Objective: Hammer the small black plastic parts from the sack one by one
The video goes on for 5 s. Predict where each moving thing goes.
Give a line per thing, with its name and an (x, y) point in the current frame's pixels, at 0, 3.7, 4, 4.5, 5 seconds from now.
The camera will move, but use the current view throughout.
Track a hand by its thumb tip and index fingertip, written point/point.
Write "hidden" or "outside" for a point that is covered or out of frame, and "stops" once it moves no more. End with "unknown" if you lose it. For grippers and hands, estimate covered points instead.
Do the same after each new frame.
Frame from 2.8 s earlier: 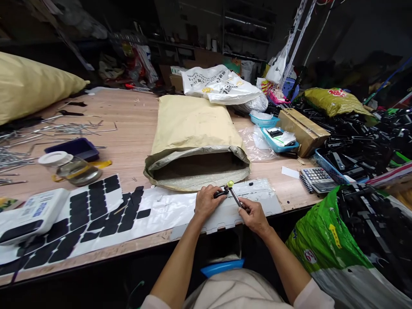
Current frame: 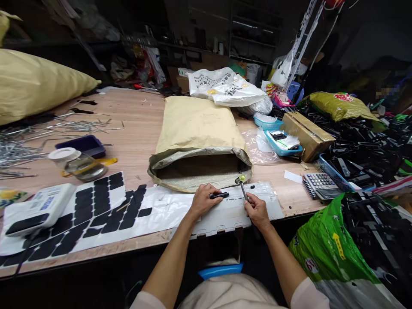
small mallet with yellow and black head: (245, 195) (253, 190) (251, 191) (229, 201) (233, 197)
left hand: (221, 197)/(221, 194) (240, 169)/(239, 171) (220, 189)/(220, 187) (220, 192)/(219, 189) (222, 192)/(222, 188)
right hand: (244, 202)/(242, 195) (252, 194)/(249, 188) (250, 196)/(247, 190) (231, 209)/(225, 203) (233, 205)/(229, 197)

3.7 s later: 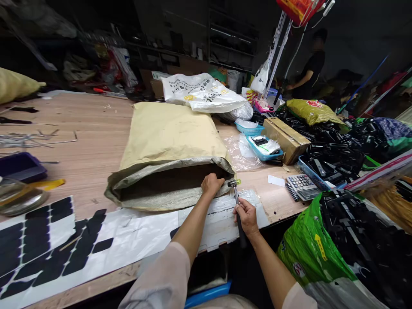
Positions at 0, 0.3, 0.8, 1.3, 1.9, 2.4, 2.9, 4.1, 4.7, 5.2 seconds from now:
small mallet with yellow and black head: (237, 200) (235, 202) (211, 216) (216, 212) (227, 200) (227, 199) (227, 200) (235, 195) (228, 201) (214, 209)
small black plastic part: hidden (200, 200) (197, 203) (199, 203) (199, 205) (206, 277) hidden hidden hidden hidden
left hand: (223, 178)/(222, 181) (202, 203)/(202, 201) (202, 207)/(201, 203) (204, 206)/(204, 201) (202, 206)/(202, 202) (209, 281)/(210, 275) unknown
right hand: (236, 205)/(233, 199) (234, 207)/(231, 200) (213, 225)/(207, 219) (216, 221)/(211, 212) (227, 205)/(223, 199) (227, 205)/(223, 200) (227, 205)/(223, 199) (234, 199)/(231, 198) (226, 207)/(223, 200) (214, 214)/(209, 208)

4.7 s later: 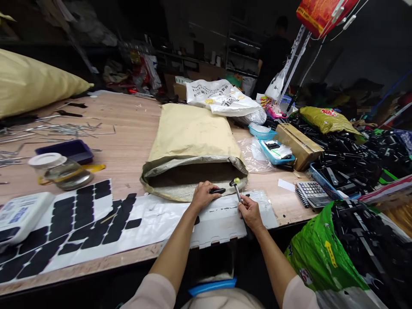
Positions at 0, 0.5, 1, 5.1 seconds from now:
small mallet with yellow and black head: (239, 198) (227, 204) (230, 202) (238, 198)
right hand: (238, 203)/(235, 197) (227, 209)/(223, 203) (231, 207)/(227, 201) (237, 201)/(234, 198)

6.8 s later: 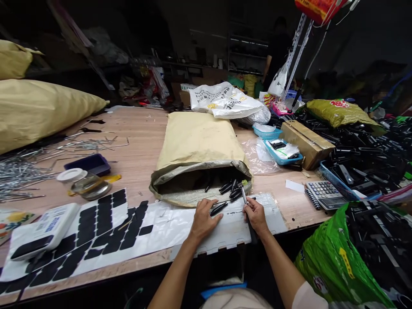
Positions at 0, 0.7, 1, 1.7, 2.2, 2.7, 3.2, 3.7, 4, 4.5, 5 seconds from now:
small mallet with yellow and black head: (245, 200) (230, 228) (229, 229) (238, 222) (248, 211) (246, 212) (247, 211) (246, 212) (233, 222) (232, 224) (238, 220)
small black plastic part: (218, 209) (224, 214) (224, 214) (223, 215) (229, 261) hidden hidden hidden hidden hidden hidden
left hand: (220, 211)/(219, 200) (220, 217)/(222, 201) (220, 217)/(221, 200) (222, 217)/(224, 214) (227, 262)/(229, 262) (231, 281)/(235, 272) (200, 186)/(198, 187) (222, 216)/(223, 211) stops
right hand: (244, 204)/(241, 199) (232, 237)/(227, 227) (231, 239)/(227, 227) (238, 231)/(236, 220) (247, 220)/(244, 211) (246, 220)/(243, 211) (246, 219)/(243, 210) (247, 220)/(243, 211) (236, 232)/(232, 221) (233, 233)/(229, 224) (239, 229)/(236, 219)

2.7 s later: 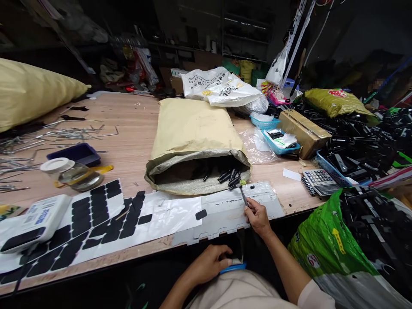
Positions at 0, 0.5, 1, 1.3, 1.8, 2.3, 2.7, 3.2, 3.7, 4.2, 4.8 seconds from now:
small mallet with yellow and black head: (245, 200) (245, 199) (245, 199) (233, 209) (231, 211) (237, 207) (251, 194) stops
small black plastic part: hidden hidden (222, 201) (218, 202) (218, 202) (222, 202) (220, 200) (229, 247) hidden hidden hidden
small black plastic part: hidden hidden hidden hidden hidden hidden hidden hidden hidden (234, 185) (221, 198)
left hand: (232, 262)/(234, 255) (198, 176)/(196, 177) (222, 204)/(222, 200) (222, 205)/(220, 201) (222, 204)/(220, 202) (221, 205)/(220, 201) (221, 201)/(219, 200) (228, 250)/(228, 249) (238, 192)/(237, 188) (232, 188)/(232, 187) (224, 200)/(222, 195)
right hand: (245, 207)/(242, 199) (245, 206)/(242, 198) (245, 207)/(242, 199) (236, 218)/(231, 208) (233, 219)/(229, 211) (238, 215)/(235, 206) (251, 199)/(250, 193) (248, 201)/(246, 193) stops

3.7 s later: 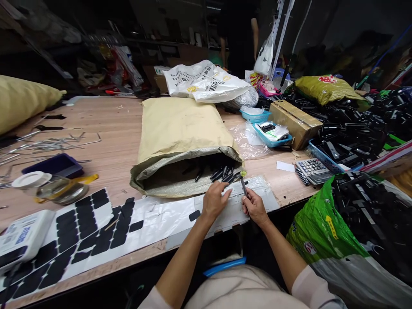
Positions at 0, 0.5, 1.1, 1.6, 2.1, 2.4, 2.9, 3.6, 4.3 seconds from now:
small mallet with yellow and black head: (245, 191) (245, 191) (244, 192) (223, 206) (228, 203) (232, 199) (241, 192) stops
small black plastic part: hidden (227, 183) (215, 197) (211, 198) (214, 198) (214, 197) (213, 211) hidden hidden
left hand: (230, 190)/(230, 186) (225, 186)/(225, 185) (217, 199)/(215, 194) (216, 199)/(213, 198) (216, 199)/(214, 198) (216, 199)/(214, 198) (214, 212)/(214, 210) (235, 241)/(237, 237) (218, 189)/(218, 187)
right hand: (242, 196)/(239, 189) (243, 195)/(239, 189) (241, 196)/(238, 189) (224, 212)/(219, 199) (229, 210)/(226, 196) (233, 204)/(230, 195) (238, 197)/(237, 190) stops

